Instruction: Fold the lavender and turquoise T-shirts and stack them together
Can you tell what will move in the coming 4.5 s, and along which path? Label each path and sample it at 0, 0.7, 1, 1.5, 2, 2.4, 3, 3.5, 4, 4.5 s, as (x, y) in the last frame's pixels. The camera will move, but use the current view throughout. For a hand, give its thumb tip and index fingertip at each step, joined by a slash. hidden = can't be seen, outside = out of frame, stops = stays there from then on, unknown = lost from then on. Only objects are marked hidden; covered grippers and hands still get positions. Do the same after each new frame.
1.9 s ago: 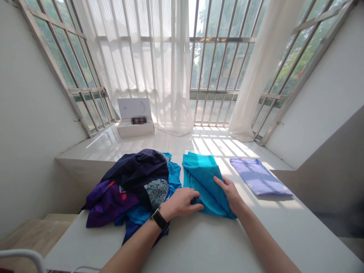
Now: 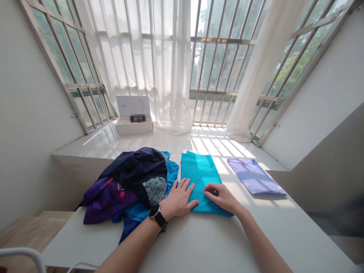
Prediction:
turquoise T-shirt: (203, 181) (204, 184) (208, 188) (208, 187) (207, 186) (205, 183) (210, 184) (215, 186) (215, 192) (212, 193)
left hand: (199, 202)/(196, 185) (204, 213)/(200, 187) (204, 214)/(203, 190) (207, 215)/(206, 192) (199, 210)/(201, 208) (183, 185)/(184, 187) (194, 214)/(196, 202) (187, 193)/(193, 192) (189, 187)/(188, 180) (202, 203)/(199, 192)
right hand: (206, 191)/(206, 194) (207, 189)/(214, 199) (208, 191)/(219, 203) (214, 184)/(214, 188) (221, 182)/(219, 182) (213, 186)/(218, 193) (212, 189)/(223, 197) (209, 197)/(223, 203) (204, 207)/(204, 211) (206, 205)/(202, 205)

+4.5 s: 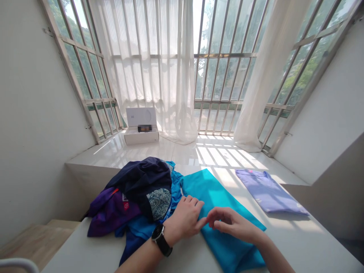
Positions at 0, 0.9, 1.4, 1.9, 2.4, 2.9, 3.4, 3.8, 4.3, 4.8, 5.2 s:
turquoise T-shirt: (219, 209) (217, 208) (217, 208) (215, 204) (212, 199) (212, 196) (211, 196) (209, 195) (206, 194) (209, 197) (208, 197)
left hand: (209, 220)/(205, 207) outside/(235, 244) (230, 266)/(241, 263) (211, 240)/(218, 242) (198, 218)/(205, 221) (205, 226)/(200, 221) (215, 236)/(217, 212) (214, 232)/(215, 210) (209, 225)/(209, 212) (209, 224)/(207, 223) (208, 209)/(206, 211)
right hand: (213, 223)/(208, 223) (220, 199)/(224, 209) (223, 200)/(229, 210) (221, 201)/(225, 208) (217, 204)/(219, 203) (214, 207)/(214, 195) (214, 210)/(212, 196) (216, 204)/(218, 191) (216, 206)/(215, 208) (215, 209)/(215, 214) (217, 215)/(217, 216)

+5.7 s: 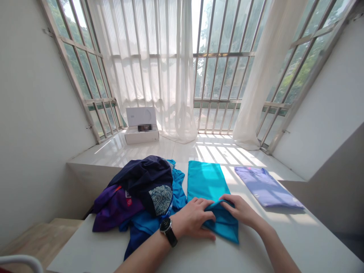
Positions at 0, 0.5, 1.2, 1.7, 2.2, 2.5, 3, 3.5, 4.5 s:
left hand: (217, 245)/(216, 224) (208, 227)/(210, 224) (210, 220)/(211, 219) (210, 219)/(211, 219) (210, 215)/(209, 216) (215, 225)/(215, 224) (210, 211)/(210, 213) (210, 210)/(208, 212) (204, 215)/(210, 213)
right hand: (221, 202)/(220, 206) (221, 198)/(222, 205) (223, 217)/(219, 209) (225, 223)/(217, 213) (224, 214)/(219, 214) (222, 207)/(216, 207) (223, 204)/(220, 210) (219, 209)/(219, 209) (224, 207)/(219, 208)

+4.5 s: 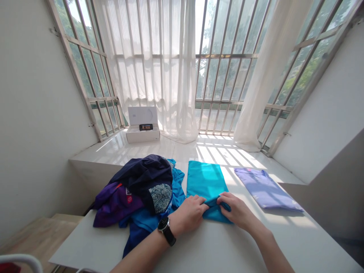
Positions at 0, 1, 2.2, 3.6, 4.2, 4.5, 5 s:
left hand: (203, 213)/(209, 211) (218, 223)/(219, 220) (240, 254)/(233, 219) (220, 218)/(220, 216) (219, 215)/(217, 214) (219, 218)/(217, 217) unknown
right hand: (222, 206)/(217, 206) (224, 208)/(219, 207) (225, 202)/(220, 202) (222, 209)/(223, 214) (226, 210)/(226, 211) (235, 219)/(228, 216) (222, 213)/(231, 221)

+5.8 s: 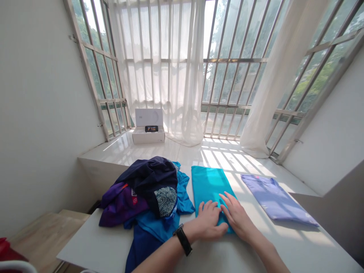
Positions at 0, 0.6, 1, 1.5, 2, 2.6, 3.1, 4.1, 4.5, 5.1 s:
left hand: (228, 226)/(224, 211) (223, 222)/(217, 200) (226, 225)/(224, 216) (227, 242)/(225, 225) (215, 232)/(222, 228) (209, 206)/(212, 200) (206, 197)/(200, 204) (206, 200)/(203, 201) (202, 195)/(197, 201) (198, 192)/(193, 199)
right hand: (221, 205)/(219, 196) (221, 208)/(219, 195) (225, 209)/(224, 199) (229, 210)/(227, 213) (228, 210)/(227, 213) (224, 225)/(222, 217) (232, 214)/(231, 216) (233, 208)/(232, 210) (231, 205)/(233, 215) (233, 204)/(243, 219)

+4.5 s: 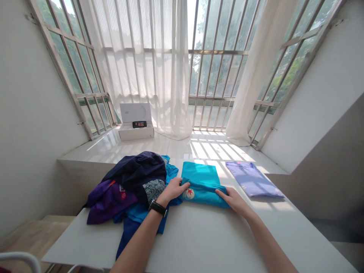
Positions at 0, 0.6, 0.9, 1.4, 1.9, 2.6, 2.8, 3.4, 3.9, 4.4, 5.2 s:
left hand: (190, 183)/(185, 189) (186, 181)/(182, 188) (185, 181)/(182, 186) (186, 181)/(182, 184) (184, 183)/(181, 188) (190, 188)/(192, 190) (189, 187)/(192, 189) (198, 194)/(203, 189) (194, 190)/(196, 186) (196, 193)/(195, 197) (199, 196)/(197, 190)
right hand: (215, 189)/(217, 197) (217, 188)/(226, 200) (220, 184)/(228, 197) (216, 190)/(223, 199) (217, 189)/(227, 201) (215, 192)/(216, 192) (209, 192)/(208, 188) (205, 194)/(202, 192) (211, 192)/(211, 192) (213, 193)/(217, 198) (211, 203)/(211, 192)

